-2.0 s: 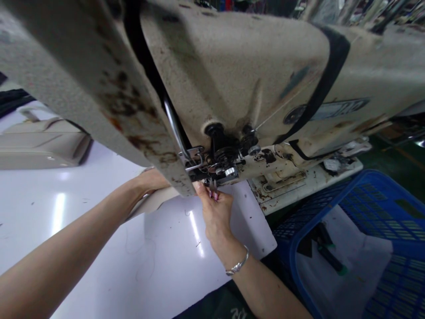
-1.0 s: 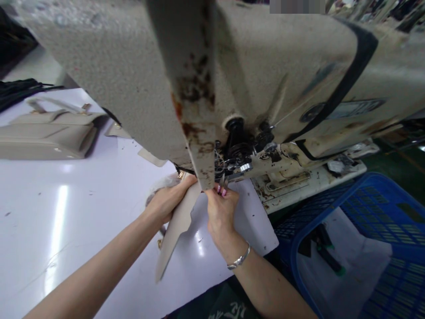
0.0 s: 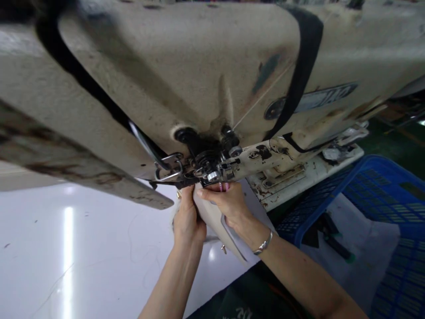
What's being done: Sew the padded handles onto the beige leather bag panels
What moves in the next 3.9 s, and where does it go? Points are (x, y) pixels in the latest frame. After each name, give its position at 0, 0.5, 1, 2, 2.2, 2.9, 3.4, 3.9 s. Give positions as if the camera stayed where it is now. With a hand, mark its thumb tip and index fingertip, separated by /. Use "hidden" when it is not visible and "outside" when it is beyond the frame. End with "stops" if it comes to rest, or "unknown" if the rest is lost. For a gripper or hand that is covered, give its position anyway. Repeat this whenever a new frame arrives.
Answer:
beige leather panel with padded handle: (214, 222) (214, 216) (207, 222) (208, 230) (207, 227) (201, 214) (198, 215) (195, 214)
pink thread snips: (222, 187) (224, 191) (225, 195) (230, 197) (231, 195) (225, 183) stops
left hand: (193, 181)/(196, 181) (196, 203)/(206, 194) (198, 213)/(194, 203) (200, 200)/(203, 199) (198, 196)/(199, 194) (191, 183)/(188, 183) (197, 187)/(199, 181) unknown
right hand: (196, 192)/(202, 190) (201, 198)/(203, 201) (203, 201)/(203, 205) (210, 204)/(211, 208) (208, 202)/(210, 207) (203, 186)/(217, 197) (204, 185)/(218, 195) (204, 185)/(213, 198)

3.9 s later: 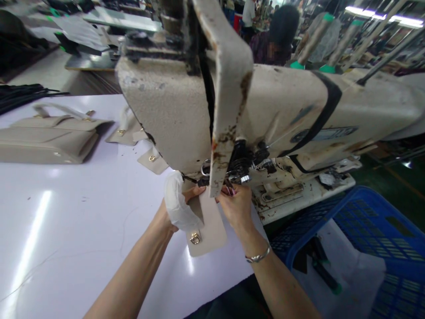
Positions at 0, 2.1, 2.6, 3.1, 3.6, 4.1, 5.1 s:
beige leather panel with padded handle: (201, 215) (179, 202) (179, 202) (187, 205) (195, 207) stops
pink thread snips: (230, 190) (224, 193) (225, 193) (219, 196) (224, 194) (224, 193) (221, 204)
right hand: (213, 188)/(219, 202) (206, 188)/(206, 201) (206, 187)/(205, 201) (201, 193)/(209, 210) (205, 192)/(211, 203) (205, 190)/(214, 202) (209, 201)/(203, 190)

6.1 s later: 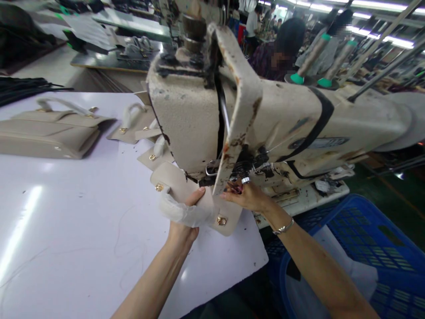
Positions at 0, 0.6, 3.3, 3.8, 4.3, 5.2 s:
beige leather panel with padded handle: (197, 201) (195, 198) (169, 176) (164, 178) (159, 197) (166, 220)
pink thread snips: (235, 188) (231, 196) (213, 202) (214, 201) (219, 205) (226, 200)
right hand: (221, 194)/(224, 199) (217, 195)/(214, 201) (200, 189)/(201, 204) (200, 189)/(199, 201) (206, 197)/(213, 215) (211, 197)/(211, 210)

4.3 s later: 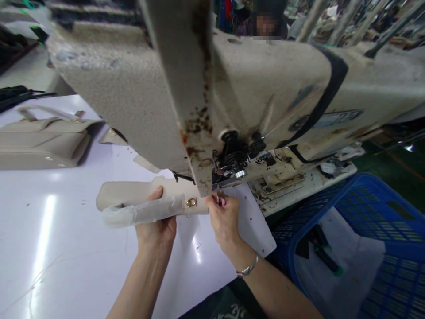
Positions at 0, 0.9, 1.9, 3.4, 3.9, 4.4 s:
beige leather panel with padded handle: (156, 198) (166, 221) (158, 203) (157, 204) (157, 200) (156, 232)
pink thread snips: (220, 199) (227, 194) (229, 199) (223, 190) (218, 192) (218, 192)
left hand: (165, 188)/(158, 183) (200, 204)/(191, 181) unknown
right hand: (206, 192)/(215, 210) (211, 192)/(213, 205) (211, 195)/(220, 209) (207, 183)/(202, 198) (201, 182)/(191, 194) (201, 184)/(198, 195)

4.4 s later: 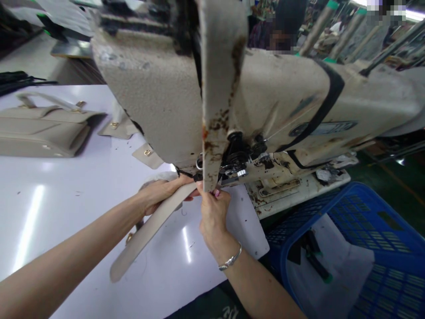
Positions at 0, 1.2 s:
beige leather panel with padded handle: (151, 227) (208, 222)
right hand: (199, 182)/(196, 193) (206, 184)/(213, 195)

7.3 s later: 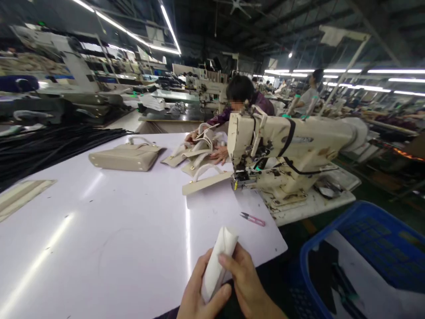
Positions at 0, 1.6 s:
white tissue roll: (218, 263) (251, 261)
right hand: (220, 258)/(218, 245) (248, 258)/(244, 239)

